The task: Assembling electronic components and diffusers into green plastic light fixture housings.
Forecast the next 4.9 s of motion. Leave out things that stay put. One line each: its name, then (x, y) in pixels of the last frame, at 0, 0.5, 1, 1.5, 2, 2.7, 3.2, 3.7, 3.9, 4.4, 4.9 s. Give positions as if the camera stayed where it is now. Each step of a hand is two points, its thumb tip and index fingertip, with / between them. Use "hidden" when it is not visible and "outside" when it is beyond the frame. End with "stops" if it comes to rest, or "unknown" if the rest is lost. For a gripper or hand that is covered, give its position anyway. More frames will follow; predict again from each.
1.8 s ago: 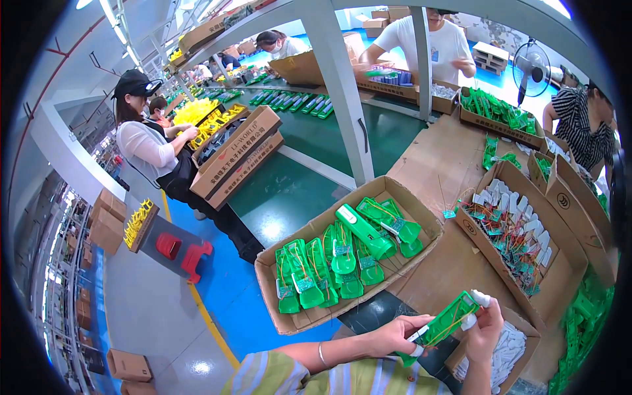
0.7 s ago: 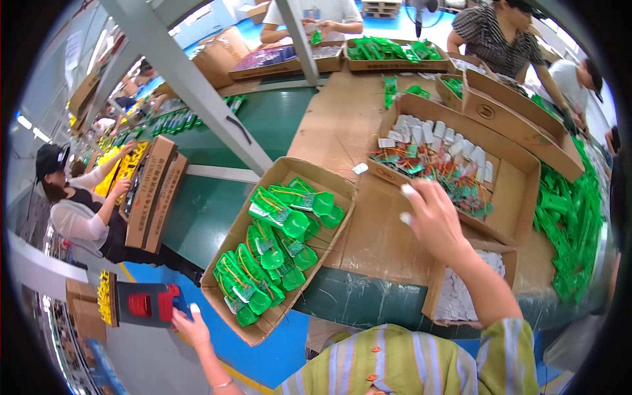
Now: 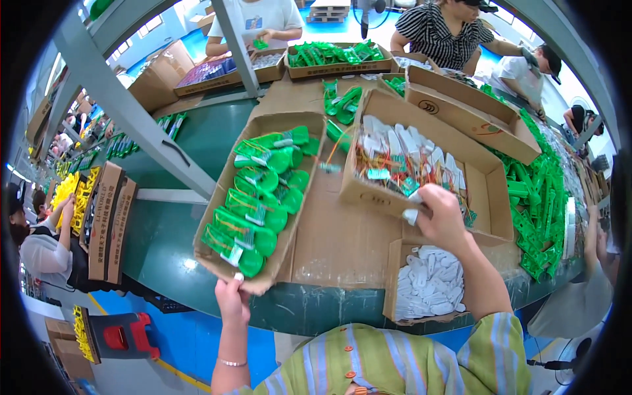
cardboard tray of assembled green housings: (263, 197) (271, 124) stops
shallow cardboard tray: (427, 168) (427, 183) (412, 185) (412, 185) (412, 185) (412, 185) (412, 185) (334, 222) (232, 294) (181, 259) hidden
bundle of wired circuit boards with white modules: (410, 166) (410, 166) (410, 166) (396, 190) (395, 187) (274, 299) (270, 284) (278, 293) (286, 280) (308, 248) (308, 248)
small green circuit board with wires: (329, 167) (317, 171) (305, 175) (336, 168) hidden hidden hidden hidden hidden hidden hidden
left hand: (240, 275)/(235, 265) (287, 186)/(295, 183) (319, 203)/(315, 182) (363, 188)/(330, 170) (382, 176)/(374, 166) (266, 310)/(270, 295) (284, 324)/(279, 299) (279, 302)/(249, 261) (256, 289)/(221, 261) (304, 252)/(273, 229) (295, 232)/(299, 194)
right hand: (419, 213)/(418, 204) (386, 228)/(387, 224) (443, 217)/(447, 204) (404, 189)/(423, 181) (386, 188)/(382, 170) (281, 279)/(260, 276) (368, 236)/(350, 216) (396, 285)/(380, 276) (281, 374)/(265, 366) (213, 297)/(212, 293) (549, 268)/(553, 269)

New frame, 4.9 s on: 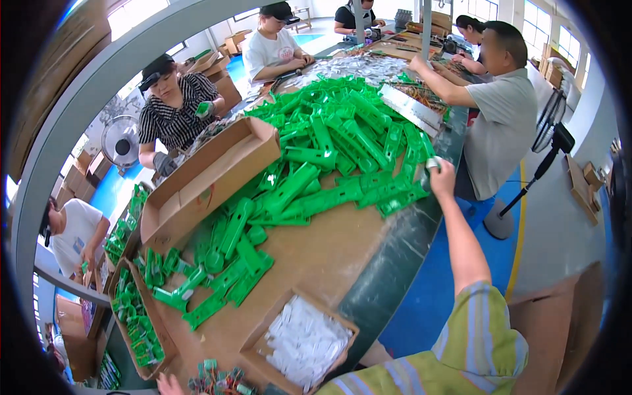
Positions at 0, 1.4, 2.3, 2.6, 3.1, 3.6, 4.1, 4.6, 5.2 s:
cardboard tray with red and green logo: (209, 183) (155, 187) (229, 211) stops
bunch of green plastic housings: (365, 173) (259, 239) (229, 296) (215, 299) stops
green plastic housing: hidden hidden hidden hidden (248, 264) (211, 265) (219, 387) outside outside
left hand: (199, 390)/(174, 370) (149, 247)/(142, 239) (199, 356)/(175, 331) outside outside outside outside/(234, 387) outside outside
right hand: (428, 163)/(434, 157) (271, 227)/(248, 202) (280, 275)/(253, 257) (316, 275)/(308, 246) (280, 273)/(270, 252) (242, 273)/(233, 266) (283, 363)/(266, 359) (295, 338)/(286, 335) outside

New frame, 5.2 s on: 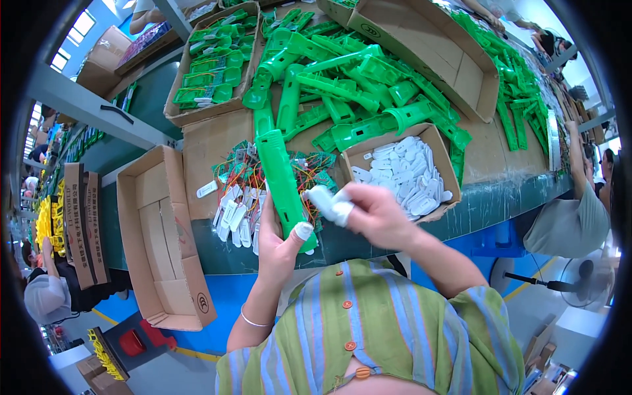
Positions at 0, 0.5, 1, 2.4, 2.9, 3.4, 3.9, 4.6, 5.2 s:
green plastic housing: (284, 190) (286, 213) (255, 192) (228, 162) (243, 156) (241, 166) (240, 164) (242, 153) (223, 136)
small white plastic cover: (321, 199) (301, 236) (265, 205) (220, 186) (241, 184) (242, 195) (235, 195) (234, 169) (206, 155)
wired circuit board with white module: hidden hidden hidden (294, 150) (260, 172) (259, 191) (255, 193) (250, 168) (228, 154)
wired circuit board with white module: hidden hidden hidden hidden hidden hidden hidden (319, 219) (355, 137)
left hand: (308, 222)/(281, 183) (305, 246)/(277, 205) (263, 213)/(262, 189) (218, 187)/(237, 160) (239, 194)/(250, 168) (242, 202)/(252, 177) (254, 195)/(251, 172) (249, 168)/(243, 155) (222, 155)/(233, 133)
right hand: (342, 209)/(343, 210) (314, 241)/(315, 239) (338, 187)/(339, 180) (301, 143)/(298, 132) (273, 172)/(262, 162) (279, 204)/(270, 188) (293, 196)/(283, 169) (310, 176)/(301, 172) (306, 182)/(280, 149)

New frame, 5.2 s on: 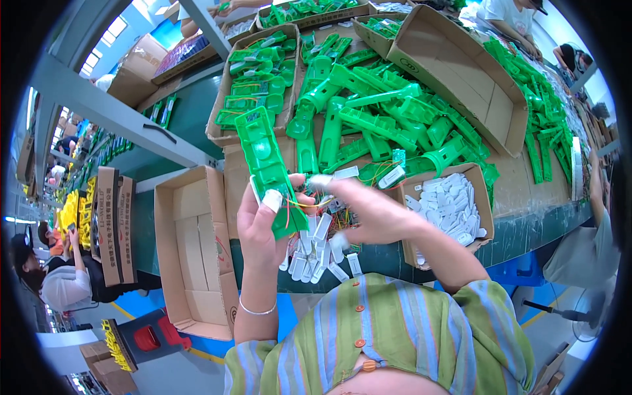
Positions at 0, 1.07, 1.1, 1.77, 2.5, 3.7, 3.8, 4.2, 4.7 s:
green plastic housing: (270, 174) (257, 206) (259, 208) (281, 202) (286, 215) (316, 238) (260, 222) (199, 237) (199, 237)
small white plastic cover: (256, 193) (245, 218) (246, 218) (284, 233) (296, 247) (299, 264) hidden hidden hidden
wired circuit board with white module: (276, 194) (262, 215) (264, 215) (298, 233) (310, 244) (314, 261) (270, 248) hidden hidden
green plastic housing: hidden hidden hidden hidden hidden hidden hidden (341, 135) (327, 205)
left hand: (272, 195)/(280, 173) (261, 223)/(265, 184) (262, 224)/(267, 184) (316, 238)/(300, 202) (321, 244)/(295, 215) (317, 276)/(312, 237) (276, 257)/(264, 226) (248, 229)/(219, 213) (347, 235)/(328, 207)
right hand: (344, 219)/(323, 188) (315, 232)/(306, 191) (316, 241)/(302, 210) (346, 205)/(346, 189) (329, 253)/(325, 235) (329, 203)/(324, 181) (355, 168)/(351, 144) (377, 175)/(375, 161) (417, 207)/(412, 200)

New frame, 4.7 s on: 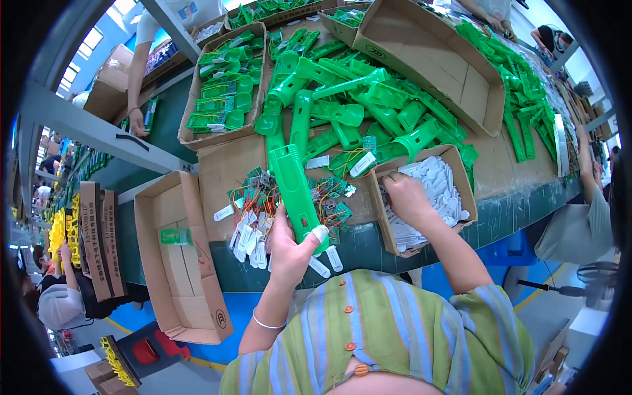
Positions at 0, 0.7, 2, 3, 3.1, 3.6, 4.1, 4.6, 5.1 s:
green plastic housing: (297, 197) (297, 224) (258, 206) (260, 203) (257, 200) (256, 204) (267, 205) (268, 210) (272, 206)
small white plastic cover: hidden (309, 237) (270, 225) (259, 233) (257, 229) (258, 232) (264, 233) (267, 240) (268, 234)
wired circuit board with white module: hidden hidden (321, 206) (276, 227) (276, 226) (271, 228) (278, 227) stops
left hand: (321, 227)/(299, 199) (307, 254)/(307, 217) (274, 230)/(277, 202) (254, 244)/(270, 211) (255, 243)/(270, 211) (258, 247)/(268, 216) (263, 249)/(273, 217) (265, 252)/(279, 224) (267, 248)/(279, 220)
right hand: (395, 193)/(389, 186) (331, 250)/(328, 249) (337, 206)/(330, 198) (284, 225)/(277, 218) (286, 223)/(277, 216) (292, 246)/(278, 231) (299, 250)/(287, 236) (300, 251)/(291, 240) (303, 251)/(292, 237)

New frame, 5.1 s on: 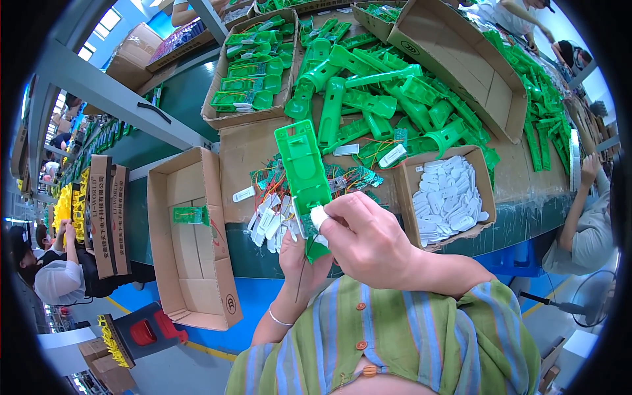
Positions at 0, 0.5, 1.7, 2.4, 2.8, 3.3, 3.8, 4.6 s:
green plastic housing: (305, 188) (303, 190) (316, 188) (269, 174) (282, 189) (305, 198) (327, 228) (256, 225)
small white plastic cover: (297, 217) (298, 222) (305, 226) (276, 204) (286, 232) (302, 236) (309, 251) hidden
wired circuit board with white module: (315, 212) (315, 217) (325, 222) (294, 211) (304, 230) (318, 231) (326, 256) (270, 252)
left hand: (296, 231)/(310, 204) (303, 233)/(313, 208) (325, 228)/(318, 203) (290, 202)/(263, 172) (318, 233)/(303, 199) (324, 237)/(309, 197) (335, 267)/(322, 210) (273, 263)/(257, 229)
right hand: (336, 237)/(328, 221) (340, 238)/(329, 225) (340, 226)/(333, 200) (368, 218)/(362, 217) (333, 233)/(338, 203) (344, 210)/(335, 189) (349, 178)/(332, 150) (340, 155)/(330, 134)

